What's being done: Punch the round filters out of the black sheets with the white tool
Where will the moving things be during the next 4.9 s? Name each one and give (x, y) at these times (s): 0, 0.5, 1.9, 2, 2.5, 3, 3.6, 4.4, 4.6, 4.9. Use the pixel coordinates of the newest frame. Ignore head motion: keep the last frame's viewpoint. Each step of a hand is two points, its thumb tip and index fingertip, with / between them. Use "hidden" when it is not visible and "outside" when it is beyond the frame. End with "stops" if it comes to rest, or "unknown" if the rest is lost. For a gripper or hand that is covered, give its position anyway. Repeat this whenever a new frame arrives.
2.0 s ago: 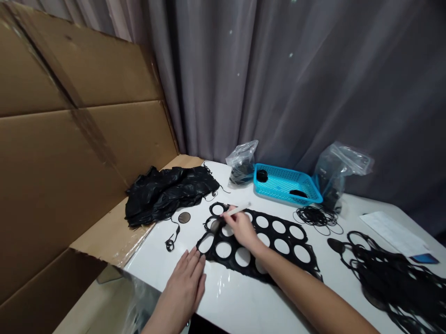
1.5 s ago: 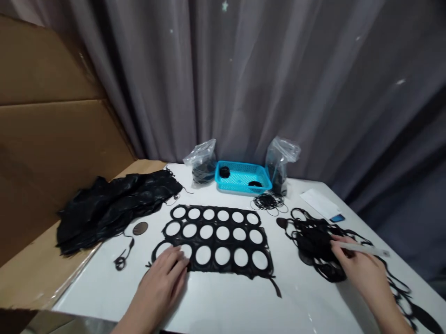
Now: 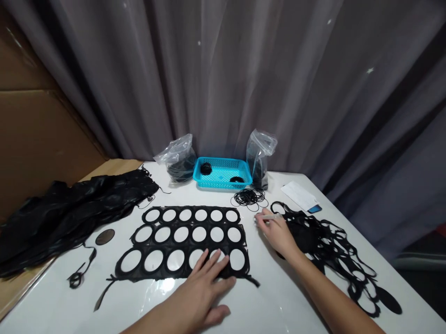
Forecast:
white pen-shaped tool: (270, 217) (250, 231) (250, 216) (253, 216) (249, 233) (247, 249) (253, 197) (245, 187) stops
thin black ring: hidden hidden hidden hidden (233, 233) (234, 233) (229, 206) (213, 202) (217, 194) (216, 194)
left hand: (224, 307)/(239, 279) (223, 267)/(232, 244) (220, 268)/(234, 247) (220, 268)/(234, 248) (219, 268)/(234, 247) (219, 267)/(234, 247) (225, 229)/(227, 223) (220, 202)/(213, 199) stops
right hand: (257, 217)/(258, 223) (236, 235)/(236, 241) (242, 219)/(239, 223) (240, 220)/(239, 225) (237, 238)/(237, 241) (238, 246)/(233, 247) (236, 201)/(244, 207) (222, 191)/(229, 203) stops

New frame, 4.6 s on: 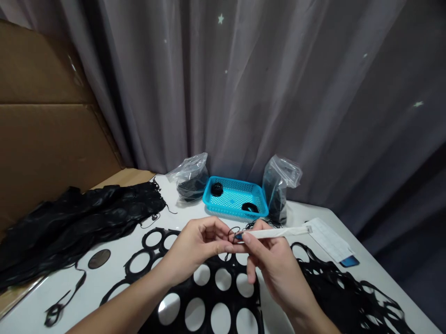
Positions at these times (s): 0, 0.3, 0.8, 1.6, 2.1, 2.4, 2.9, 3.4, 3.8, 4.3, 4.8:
white pen-shaped tool: (273, 233) (272, 233) (256, 242) (263, 244) (264, 245) (265, 243) (265, 230) (265, 253) (259, 261) (273, 226) (242, 253)
thin black ring: (234, 236) (234, 235) (226, 255) (229, 258) (229, 258) (230, 255) (239, 232) hidden hidden hidden hidden
thin black ring: hidden hidden hidden hidden hidden hidden hidden (244, 255) (243, 254) (253, 232) hidden
left hand: (239, 247)/(231, 239) (239, 245)/(231, 240) (227, 227)/(224, 236) (225, 226)/(226, 235) (225, 225)/(228, 234) (226, 226)/(225, 237) (222, 223)/(217, 232) (235, 307)/(243, 272) (234, 311)/(243, 274) (232, 311)/(239, 271) (222, 301)/(225, 267)
right hand: (244, 233)/(250, 246) (243, 233)/(250, 245) (237, 245)/(236, 251) (241, 248)/(242, 259) (242, 248)/(242, 260) (243, 246)/(246, 260) (250, 228)/(252, 230) (247, 259)/(248, 263) (245, 263)/(244, 267) (258, 227)/(261, 233) (229, 258)/(229, 262)

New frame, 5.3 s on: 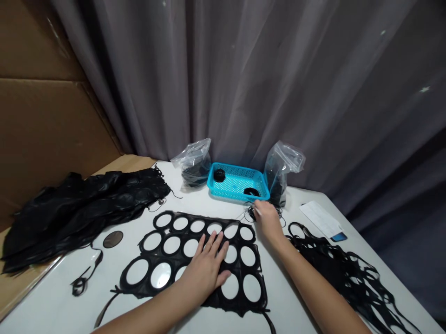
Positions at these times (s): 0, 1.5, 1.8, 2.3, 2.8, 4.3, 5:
white pen-shaped tool: (256, 212) (249, 257) (242, 280) (269, 231) (257, 294) (228, 287) (226, 312)
thin black ring: hidden (230, 255) (230, 255) (248, 235) hidden hidden hidden
left hand: (228, 271)/(230, 244) (219, 294)/(229, 268) (219, 293)/(229, 268) (218, 309)/(231, 284) outside/(233, 308) outside/(205, 307) outside/(207, 307)
right hand: (253, 212)/(251, 216) (234, 261)/(236, 268) (234, 267)/(228, 268) (252, 235)/(256, 242) (238, 298)/(238, 306) (211, 297)/(214, 305) (210, 305)/(212, 315)

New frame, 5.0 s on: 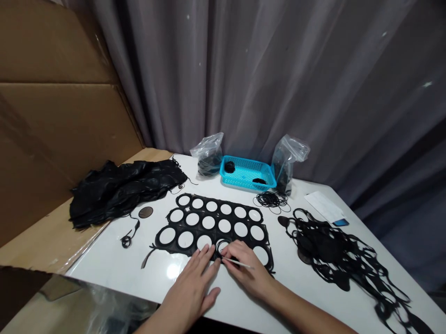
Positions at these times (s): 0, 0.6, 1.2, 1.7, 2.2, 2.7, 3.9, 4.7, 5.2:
white pen-shaped tool: (238, 263) (234, 268) (254, 204) (240, 224) (233, 244) (258, 200) (311, 190) (323, 216) (339, 203)
thin black ring: (223, 248) (223, 248) (238, 210) hidden hidden hidden hidden hidden hidden
thin black ring: hidden hidden hidden (223, 224) (223, 225) (239, 209) (223, 167) hidden hidden
left hand: (212, 284)/(222, 261) (210, 284)/(221, 261) (211, 277)/(221, 257) (219, 254)/(226, 234) (218, 255)/(225, 235) (219, 238)/(224, 217) (230, 167)/(229, 162) (236, 158)/(235, 154) (209, 205)/(211, 201)
right hand: (225, 258)/(227, 264) (225, 264)/(220, 264) (241, 208)/(247, 213) (226, 229)/(229, 233) (229, 230)/(223, 231) (241, 204)/(249, 209) (309, 186)/(314, 188) (322, 210)/(323, 213) (324, 186)/(314, 186)

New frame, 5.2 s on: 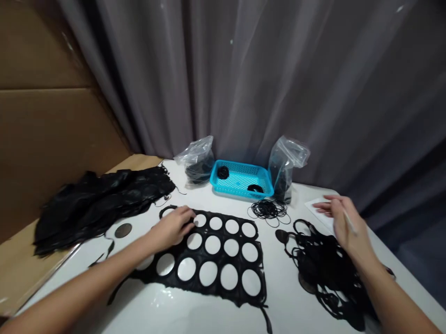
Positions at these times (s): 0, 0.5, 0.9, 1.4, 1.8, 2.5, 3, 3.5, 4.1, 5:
white pen-shaped tool: (348, 220) (215, 219) (212, 221) (218, 203) (227, 220) (226, 229) (258, 201) (218, 219) (206, 242) (223, 216)
thin black ring: hidden (196, 223) (196, 222) (209, 205) hidden hidden hidden hidden hidden hidden
thin black ring: hidden hidden hidden hidden (212, 223) (212, 223) (243, 205) hidden hidden hidden
thin black ring: hidden hidden hidden hidden hidden hidden hidden hidden (190, 243) (209, 224)
left hand: (194, 222)/(197, 216) (189, 248)/(196, 230) (191, 251)/(198, 232) (191, 253)/(197, 233) (200, 254)/(208, 233) (202, 254)/(212, 235) (202, 254)/(211, 234) (181, 276)/(191, 253) (179, 278)/(190, 256) (176, 280)/(182, 257)
right hand: (328, 198)/(317, 196) (200, 223)/(202, 224) (199, 226)/(199, 228) (216, 204)/(214, 207) (216, 224)/(216, 227) (214, 231)/(213, 234) (246, 200)/(250, 206) (203, 227)/(207, 230) (192, 248)/(194, 253) (212, 217)/(216, 223)

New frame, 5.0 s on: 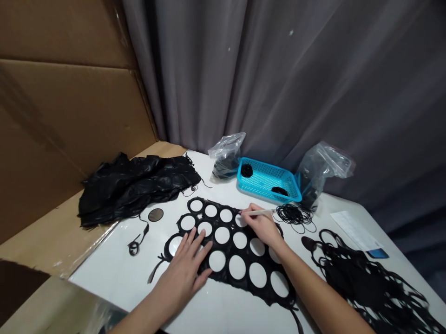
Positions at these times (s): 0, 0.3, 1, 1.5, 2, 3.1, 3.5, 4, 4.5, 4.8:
white pen-shaped tool: (256, 212) (240, 232) (238, 270) (254, 223) (219, 256) (220, 223) (198, 250) (193, 279) (208, 215) (203, 225)
thin black ring: hidden hidden (217, 264) (242, 223) hidden hidden hidden hidden hidden hidden
left hand: (207, 267)/(214, 246) (199, 287)/(207, 269) (200, 301)/(214, 278) (198, 301)/(213, 279) (195, 300)/(196, 273) (186, 298)/(192, 274) (182, 300)/(187, 274) (179, 298)/(187, 276) (185, 272)/(188, 253) (191, 264)/(193, 244)
right hand: (245, 212)/(248, 218) (224, 240)/(229, 243) (222, 270)/(225, 280) (245, 223)/(245, 228) (204, 262)/(207, 269) (207, 229)/(210, 234) (182, 260)/(183, 265) (181, 264)/(177, 267) (196, 221)/(200, 225) (190, 233)/(194, 236)

